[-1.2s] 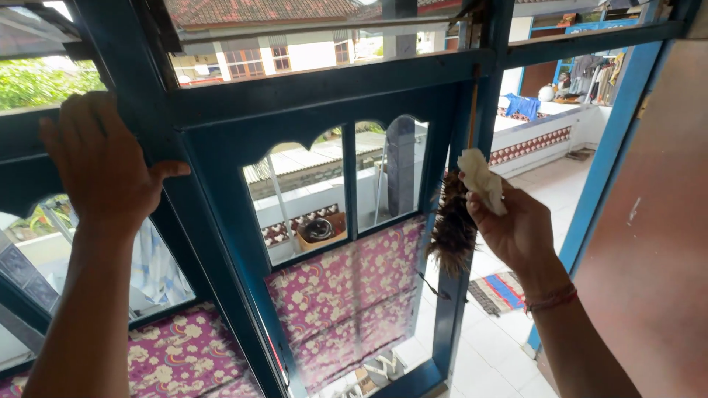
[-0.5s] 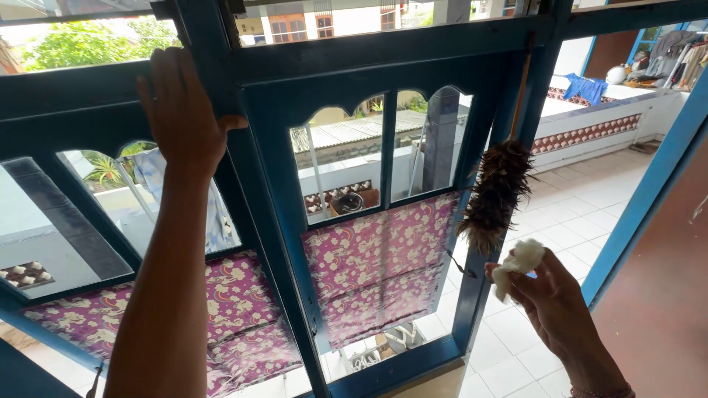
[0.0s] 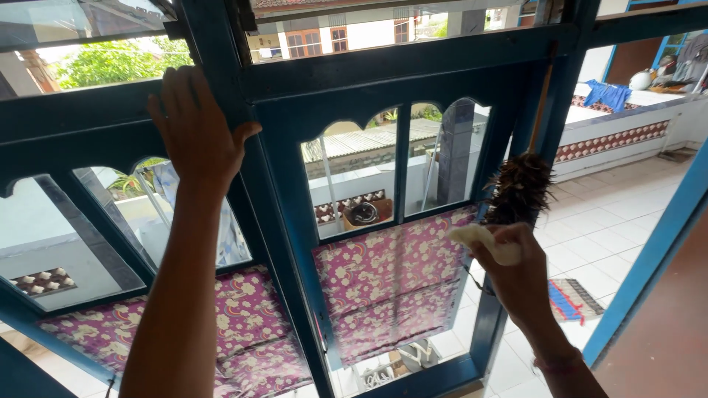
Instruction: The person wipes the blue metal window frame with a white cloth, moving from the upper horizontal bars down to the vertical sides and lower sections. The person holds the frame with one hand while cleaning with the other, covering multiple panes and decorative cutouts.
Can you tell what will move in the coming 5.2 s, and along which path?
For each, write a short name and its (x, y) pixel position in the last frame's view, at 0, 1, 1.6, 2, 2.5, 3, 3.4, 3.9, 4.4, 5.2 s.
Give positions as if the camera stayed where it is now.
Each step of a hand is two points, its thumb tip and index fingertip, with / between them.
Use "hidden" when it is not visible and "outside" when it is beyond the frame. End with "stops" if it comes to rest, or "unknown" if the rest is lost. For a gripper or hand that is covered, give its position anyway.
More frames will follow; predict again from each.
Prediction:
small white cloth: (487, 242) (282, 125) (374, 107) (482, 92) (525, 78) (315, 111) (276, 117) (283, 152) (320, 219) (306, 235)
left hand: (268, 116)/(197, 69) (281, 118)/(213, 74) (286, 119)/(217, 75) (289, 119)/(220, 81) (288, 125)/(221, 82) (274, 123)/(212, 74) (269, 126)/(208, 74) (278, 119)/(208, 72) (271, 121)/(205, 72) (270, 123)/(206, 71)
right hand: (470, 246)/(492, 242) (289, 128)/(284, 121) (378, 113)/(372, 102) (483, 88)/(478, 96) (526, 79)/(522, 83) (324, 117)/(318, 104) (285, 114)/(274, 109) (285, 152)/(278, 149) (319, 217)/(316, 214) (313, 246)/(309, 231)

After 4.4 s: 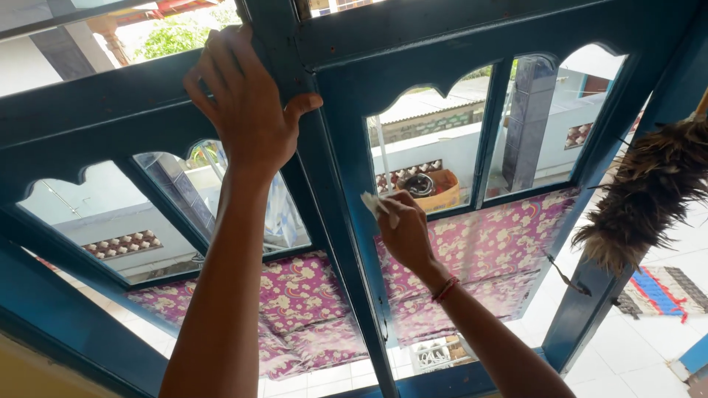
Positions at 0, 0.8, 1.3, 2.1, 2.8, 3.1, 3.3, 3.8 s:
small white cloth: (378, 207) (363, 224) (374, 299) (437, 338) (404, 294) (395, 271) (385, 258) (287, 152)
left hand: (325, 94)/(245, 33) (323, 96)/(246, 32) (322, 102)/(239, 33) (306, 100)/(229, 30) (276, 87)/(259, 74) unknown
right hand: (378, 205)/(374, 201) (371, 237)/(366, 220) (371, 299)/(362, 304) (443, 333)/(435, 311) (410, 287)/(408, 276) (402, 267)/(394, 259) (399, 254)/(386, 251) (297, 145)/(288, 151)

